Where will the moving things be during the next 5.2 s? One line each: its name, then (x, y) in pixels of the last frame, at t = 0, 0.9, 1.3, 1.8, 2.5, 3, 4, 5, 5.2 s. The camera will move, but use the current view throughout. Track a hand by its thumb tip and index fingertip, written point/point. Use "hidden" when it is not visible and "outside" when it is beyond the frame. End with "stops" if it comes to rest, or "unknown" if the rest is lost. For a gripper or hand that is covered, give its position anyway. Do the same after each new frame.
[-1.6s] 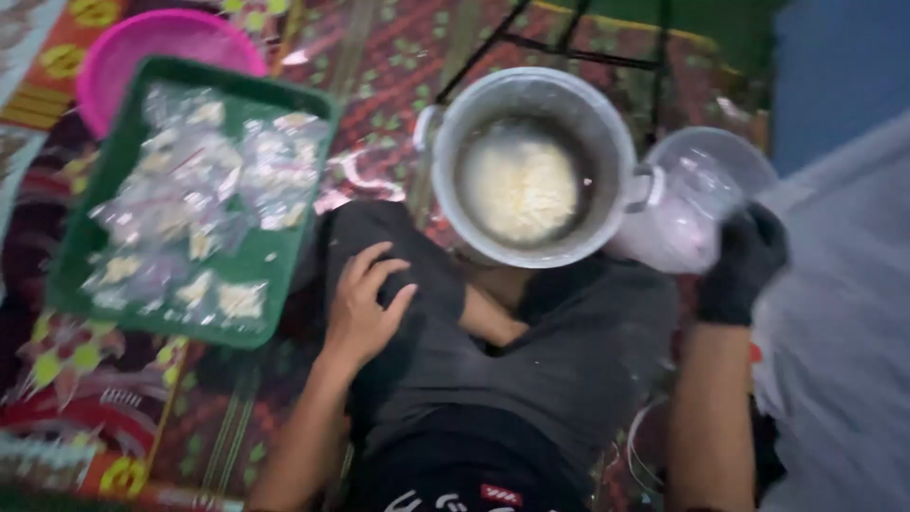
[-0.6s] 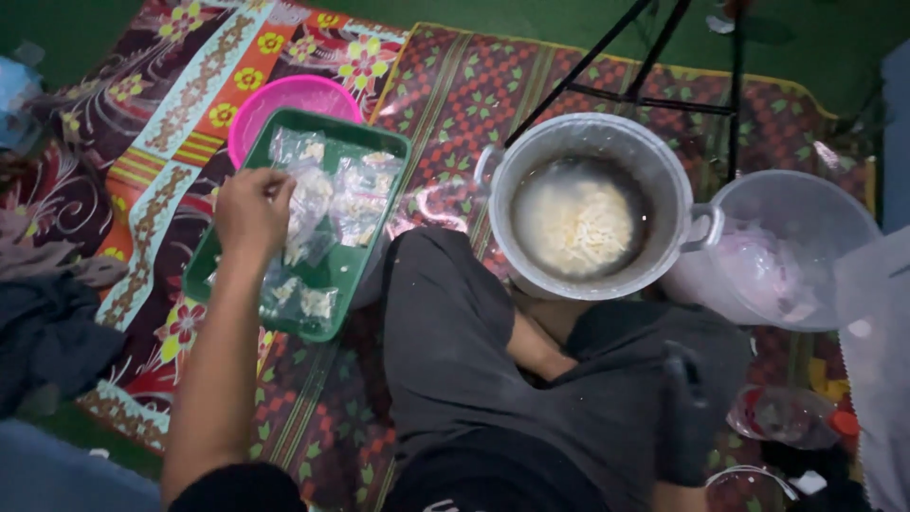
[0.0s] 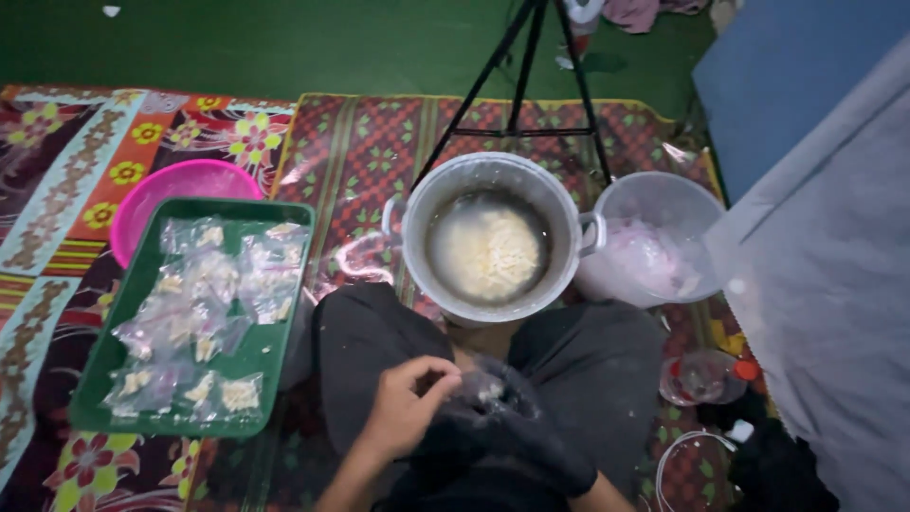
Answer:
small clear zip bag of pale food pieces: (479, 390) (508, 399) (508, 403) (496, 403) (501, 403) (506, 389) (512, 224) (529, 206) (624, 198)
left hand: (453, 384)/(456, 378) (490, 412)/(488, 414) (495, 409)/(490, 414) (474, 406)/(478, 399) (483, 416)/(484, 410) (487, 410)/(487, 405) (423, 370)/(416, 360) stops
right hand: (491, 415)/(484, 366) (505, 411)/(502, 405) (503, 406)/(501, 404) (496, 416)/(500, 414) (513, 409)/(510, 403) (512, 423)/(508, 393) (526, 225)/(532, 215) (560, 208)/(565, 199) (662, 217)/(672, 214)

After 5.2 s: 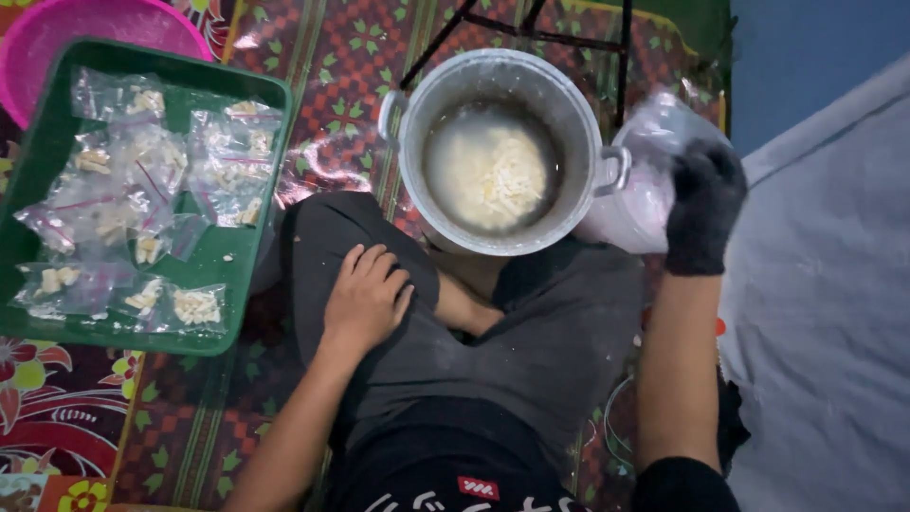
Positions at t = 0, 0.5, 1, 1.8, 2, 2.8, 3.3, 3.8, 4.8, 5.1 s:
small clear zip bag of pale food pieces: hidden (171, 153) (136, 185) (500, 335) (497, 323) (506, 328) (515, 344) (511, 348) (501, 344) (491, 348)
left hand: (409, 285)/(402, 276) (401, 283)/(395, 244) (160, 207)/(104, 192) (480, 340)/(480, 335) (491, 353)/(481, 348) (481, 344)/(483, 325) (487, 341)/(490, 335) (485, 346)/(489, 348) (486, 357)/(478, 358) (465, 341)/(459, 349)
right hand: (691, 153)/(704, 151) (671, 290)/(677, 270) (599, 307)/(600, 288) (501, 341)/(489, 333) (512, 331)/(505, 322) (519, 328)/(506, 308) (510, 347)/(498, 337) (514, 350)/(502, 344) (490, 348)/(487, 344) (488, 353)/(488, 347)

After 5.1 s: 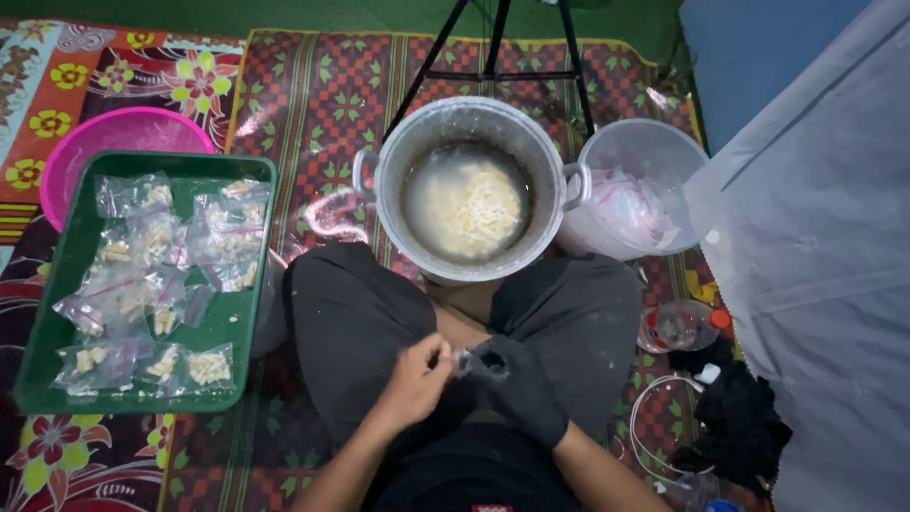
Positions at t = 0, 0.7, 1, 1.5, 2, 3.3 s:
small clear zip bag of pale food pieces: (468, 361) (467, 350) (456, 357) (507, 247) (502, 168) hidden
left hand: (449, 360)/(444, 368) (447, 366)/(435, 367) (434, 368)/(422, 366) (394, 340)/(377, 316) (370, 320)/(360, 315) (214, 289)/(197, 279)
right hand: (471, 368)/(472, 362) (479, 347)/(475, 320) (482, 347)/(483, 334) (547, 248)/(548, 245) (521, 154)/(520, 143) (541, 302)/(544, 294)

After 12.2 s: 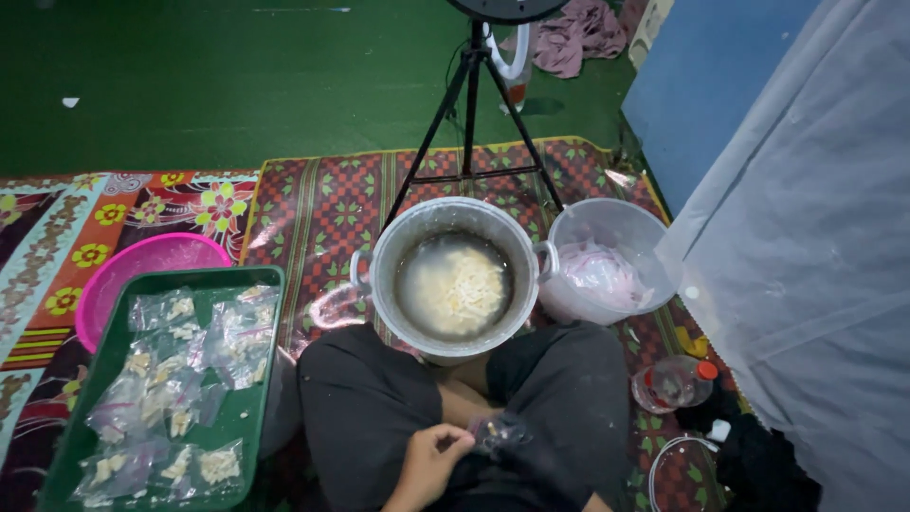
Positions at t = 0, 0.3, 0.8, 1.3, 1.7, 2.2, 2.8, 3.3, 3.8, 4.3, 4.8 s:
small clear zip bag of pale food pieces: (491, 432) (481, 427) (473, 452) (479, 456) (464, 438) (472, 444) (467, 404) (454, 303) (460, 280) (479, 282) (486, 272)
left hand: (468, 444)/(469, 444) (465, 445)/(465, 444) (464, 458)/(469, 455) (479, 462)/(477, 467) (454, 451)/(448, 453) (460, 461)/(454, 454) (443, 427)/(441, 421) (456, 411)/(459, 421) (459, 420)/(461, 425) stops
right hand: (505, 483)/(490, 477) (508, 431)/(501, 414) (480, 454)/(478, 452) (482, 450)/(483, 448) (462, 447)/(472, 439) (491, 450)/(489, 423) (501, 384)/(506, 373) (457, 283)/(457, 273) (475, 279)/(475, 268) (488, 292)/(487, 265) (493, 290)/(493, 259)

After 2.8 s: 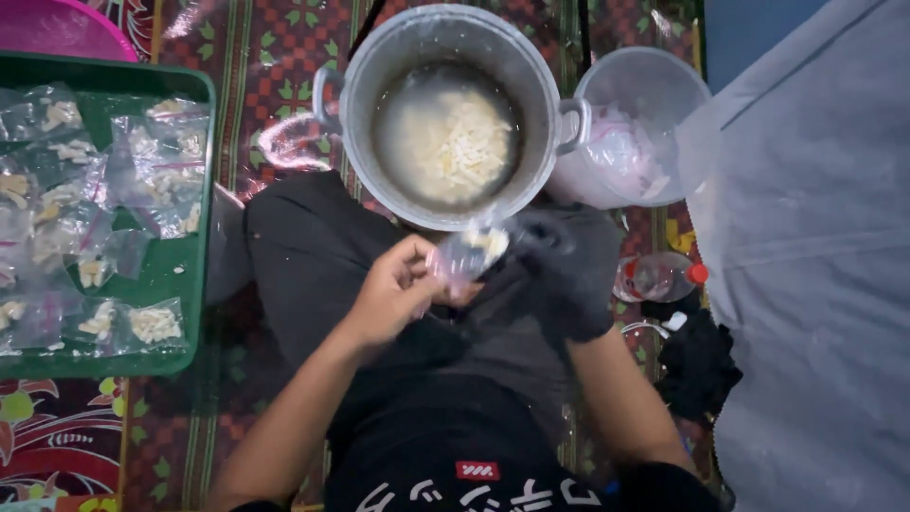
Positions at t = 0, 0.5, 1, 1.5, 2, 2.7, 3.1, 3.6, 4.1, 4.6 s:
small clear zip bag of pale food pieces: (469, 253) (472, 131) (484, 99) (508, 107) (513, 94) (502, 120) (506, 123) (506, 116) (505, 116) (517, 109)
left hand: (442, 275)/(439, 269) (444, 252)/(445, 261) (449, 262)/(449, 267) (450, 263)/(450, 267) (453, 263)/(452, 266) stops
right hand: (511, 236)/(516, 224) (480, 103)/(482, 88) (506, 101)/(507, 85) (516, 122)/(522, 82) (517, 120)/(525, 75) (493, 118)/(505, 109) (494, 122)/(503, 110) (492, 116)/(503, 103) (496, 109)/(485, 97) (498, 105)/(515, 100)

